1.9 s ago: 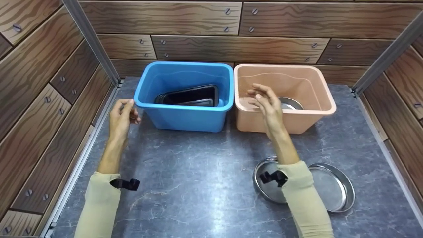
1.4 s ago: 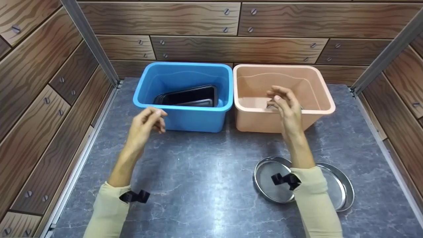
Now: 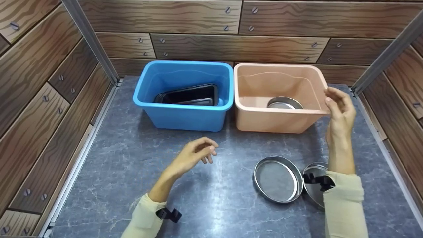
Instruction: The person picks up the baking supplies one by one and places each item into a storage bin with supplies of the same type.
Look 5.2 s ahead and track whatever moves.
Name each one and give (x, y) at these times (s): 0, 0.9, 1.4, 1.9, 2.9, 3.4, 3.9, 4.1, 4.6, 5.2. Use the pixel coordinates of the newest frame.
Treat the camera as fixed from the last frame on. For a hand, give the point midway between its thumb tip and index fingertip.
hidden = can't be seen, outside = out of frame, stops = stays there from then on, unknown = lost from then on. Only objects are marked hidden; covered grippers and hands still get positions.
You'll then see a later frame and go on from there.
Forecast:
round metal sieve: (278, 179) (278, 179) (278, 179) (278, 179) (278, 179) (278, 179) (273, 177) (272, 176) (269, 169) (269, 159)
left hand: (222, 150) (240, 170) (250, 177) (260, 178) (266, 176) (265, 175) (260, 170) (259, 169) (256, 165) (255, 157)
right hand: (330, 97) (327, 108) stops

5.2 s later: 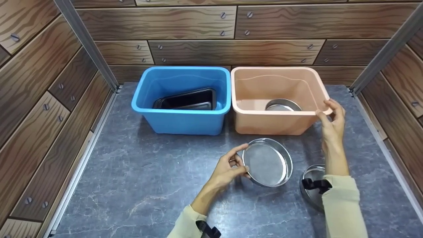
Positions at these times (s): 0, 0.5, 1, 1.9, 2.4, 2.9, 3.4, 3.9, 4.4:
round metal sieve: (267, 162) (265, 157) (264, 149) (264, 111) (259, 99) (258, 92) stops
left hand: (253, 160) (251, 154) (249, 148) (248, 114) (247, 102) (246, 96) (248, 94) (248, 94) (251, 94)

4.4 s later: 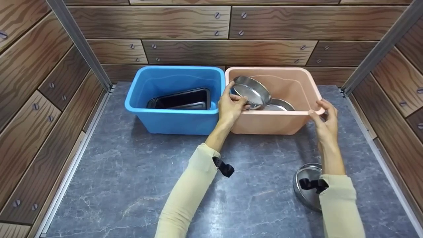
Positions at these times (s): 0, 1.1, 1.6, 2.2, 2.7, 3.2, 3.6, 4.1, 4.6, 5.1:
round metal sieve: (250, 93) (246, 101) stops
left hand: (246, 94) (249, 94) (249, 96) (249, 103) (259, 125) (274, 148) (289, 165) (299, 175) (306, 183) (302, 177)

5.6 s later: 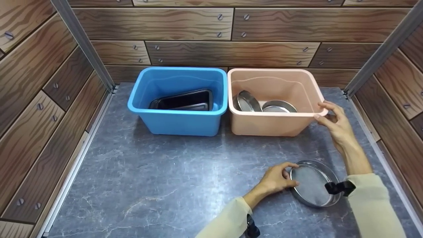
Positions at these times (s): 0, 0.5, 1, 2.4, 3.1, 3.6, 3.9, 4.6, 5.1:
round metal sieve: (315, 183) (309, 180) (302, 176) (292, 148) (284, 121) (277, 111) (273, 104) (261, 92) (257, 91)
left hand: (302, 178) (296, 173) (291, 169) (276, 144) (265, 122) (259, 112) (256, 107) (249, 95) (248, 93)

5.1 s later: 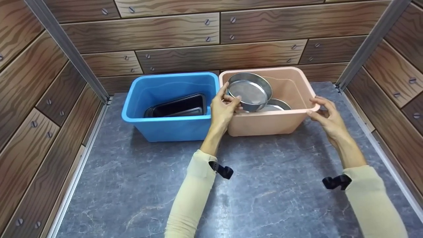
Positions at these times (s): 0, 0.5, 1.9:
round metal sieve: (249, 91) (247, 92) (250, 101)

